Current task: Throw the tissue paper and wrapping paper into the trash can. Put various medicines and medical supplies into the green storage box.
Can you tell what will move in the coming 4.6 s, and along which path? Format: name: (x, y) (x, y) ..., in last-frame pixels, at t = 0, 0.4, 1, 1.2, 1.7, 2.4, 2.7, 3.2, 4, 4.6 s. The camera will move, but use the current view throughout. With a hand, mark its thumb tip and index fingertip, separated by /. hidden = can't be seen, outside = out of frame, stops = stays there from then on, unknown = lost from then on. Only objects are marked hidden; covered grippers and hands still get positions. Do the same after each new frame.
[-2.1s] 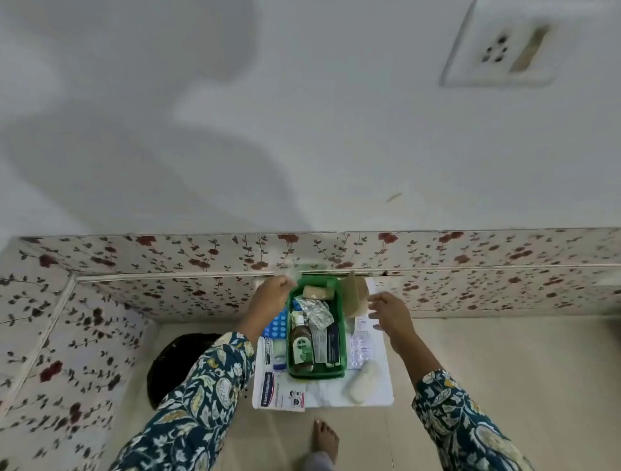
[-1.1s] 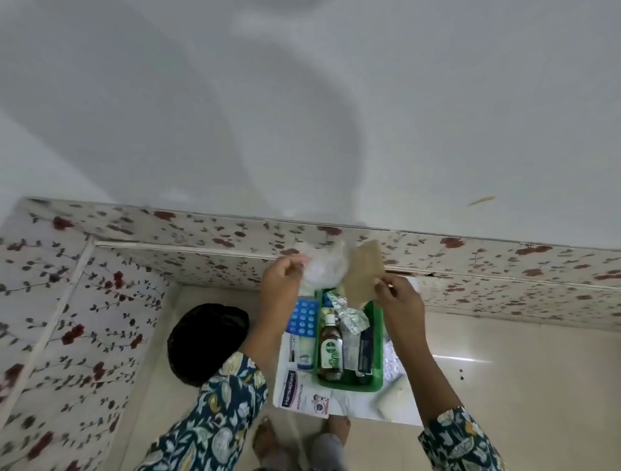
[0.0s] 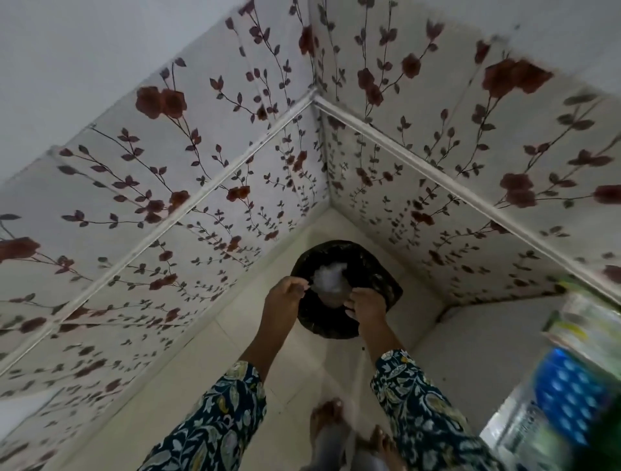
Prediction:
blue pill blister pack: (570, 393) (570, 393) (570, 393) (570, 393) (570, 393) (570, 393) (570, 393) (570, 393) (579, 418) (591, 387)
packet of cotton swabs: (588, 328) (588, 328) (588, 328) (588, 328) (588, 328) (588, 328) (588, 328) (588, 328) (597, 322) outside
left hand: (302, 283)/(310, 285) (375, 296)/(388, 303) outside outside outside/(546, 454) outside/(490, 460) outside outside (584, 390)/(603, 403) (576, 385)/(582, 381)
right hand: (350, 299)/(348, 291) (450, 335)/(435, 327) outside outside outside outside outside outside (586, 345)/outside outside

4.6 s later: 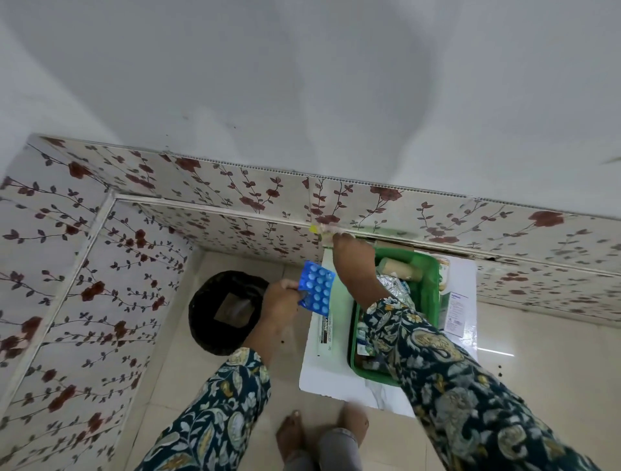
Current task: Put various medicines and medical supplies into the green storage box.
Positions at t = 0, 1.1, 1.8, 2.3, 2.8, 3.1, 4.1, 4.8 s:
blue pill blister pack: (315, 287) (378, 279) (372, 285) stops
packet of cotton swabs: (325, 234) (399, 286) stops
long white ointment tube: (325, 330) hidden (325, 339) (366, 314) (372, 346) (372, 357) hidden (370, 348)
white gauze roll: (448, 386) (448, 386) (448, 386) (433, 399) (471, 368) (411, 334) (440, 340) (440, 340)
green and white medicine carton: (454, 315) (454, 315) (454, 315) (454, 315) (454, 315) (454, 315) (499, 317) (417, 344)
small amber antiseptic bottle: (442, 275) (442, 275) (442, 275) (442, 275) (442, 275) (442, 275) hidden (385, 310)
left hand: (303, 292)/(304, 288) (372, 299)/(379, 281) (324, 318)/(327, 305) (365, 282)/(371, 272) (370, 320)/(388, 305) (380, 323)/(392, 308) (454, 281)/(460, 269) (396, 309)/(382, 310)
right hand: (348, 247)/(341, 242) (408, 312)/(398, 288) (400, 309)/(387, 299) (462, 369)/(469, 368) (473, 374)/(501, 365) (415, 339)/(434, 318) (499, 321)/(518, 313) (409, 354)/(429, 334)

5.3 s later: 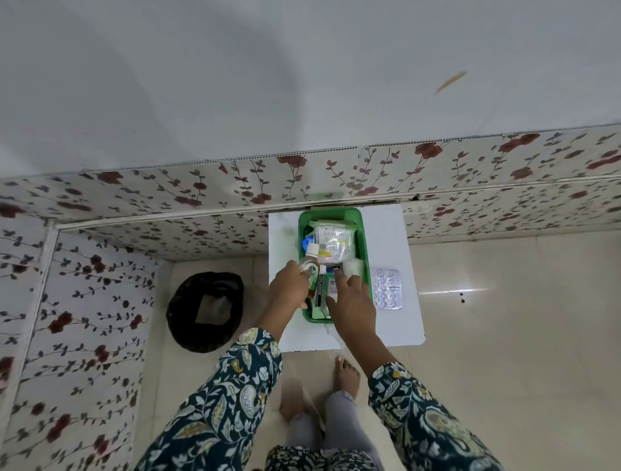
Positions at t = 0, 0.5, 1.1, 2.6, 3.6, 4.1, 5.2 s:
white gauze roll: (353, 269) (354, 272) (351, 285) (354, 276) stops
small amber antiseptic bottle: (310, 267) (309, 272) (325, 269) (306, 236) stops
silver pill blister pack: (387, 288) (387, 288) (387, 288) (390, 266) (401, 211) (384, 218) (410, 216)
brown crepe bandage roll: (328, 208) (328, 208) (328, 208) (328, 208) hidden hidden (366, 179)
left hand: (309, 268)/(304, 275) (311, 269)/(306, 277) (327, 267)/(326, 262) (357, 236)/(366, 226) (344, 202)/(331, 209) (331, 206)/(315, 204) (367, 184)/(355, 197)
right hand: (332, 295)/(340, 267) (349, 301)/(343, 266) (340, 253)/(345, 234) (403, 272)/(398, 274) (406, 222)/(404, 220) (389, 226)/(388, 223) (405, 231)/(406, 228)

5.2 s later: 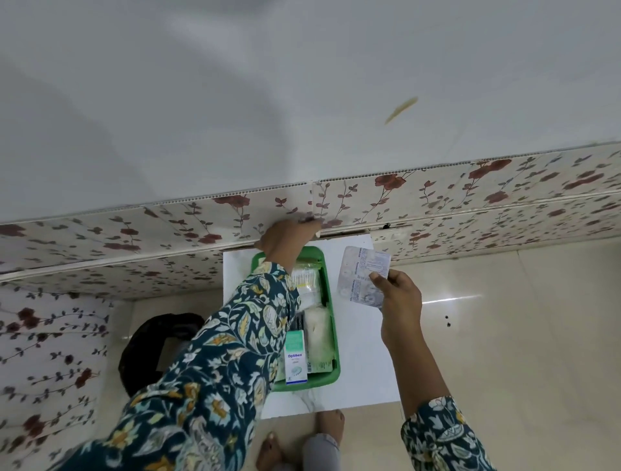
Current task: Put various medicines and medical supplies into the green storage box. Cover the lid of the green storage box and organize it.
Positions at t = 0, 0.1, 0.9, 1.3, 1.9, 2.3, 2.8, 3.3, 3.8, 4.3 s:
silver pill blister pack: (364, 276) (356, 284) (308, 343) (260, 395) (260, 395) (260, 395) hidden hidden hidden hidden
brown crepe bandage roll: (309, 229) (299, 235) (254, 346) (181, 401) (181, 401) (181, 401) hidden hidden hidden hidden
green storage box: (296, 319) (296, 319) (296, 319) (296, 319) (266, 322) (285, 324) (303, 326) stops
green lid with yellow label: hidden hidden hidden hidden (323, 315) (311, 287) (300, 315) stops
left hand: (326, 220)/(314, 234) (320, 223)/(304, 231) (284, 323)/(288, 270) (253, 330)/(254, 285) (234, 339)/(237, 334) (259, 340)/(262, 337) (284, 350)/(277, 335) (283, 360)/(277, 346) (285, 368)/(278, 348) (285, 370)/(278, 346)
right hand: (371, 275)/(372, 272) (367, 279)/(368, 276) (345, 313)/(341, 309) (340, 345)/(331, 326) (339, 340)/(340, 341) (317, 337)/(324, 328) (346, 352)/(348, 337) (333, 365)/(344, 348) (331, 369)/(345, 347) (332, 369)/(346, 355)

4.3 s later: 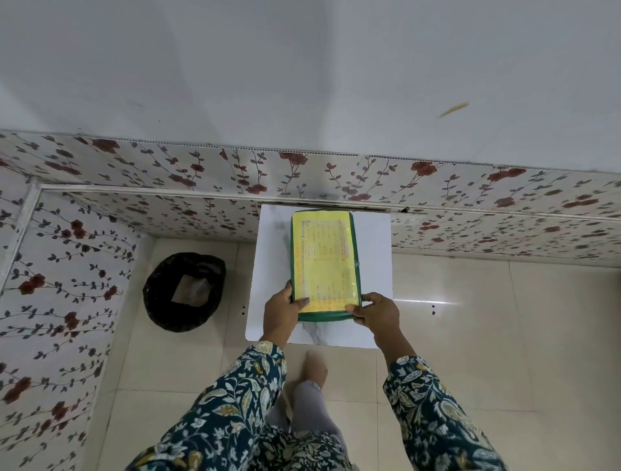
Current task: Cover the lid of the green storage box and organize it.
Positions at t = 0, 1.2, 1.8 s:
green storage box: (326, 270) (324, 259) (324, 250)
green lid with yellow label: (325, 264) (324, 253) (324, 244)
left hand: (307, 303)/(302, 285) (307, 283)/(295, 276) (308, 268)/(295, 262)
right hand: (346, 308)/(356, 302) (336, 298)/(345, 297) (338, 278)/(357, 279)

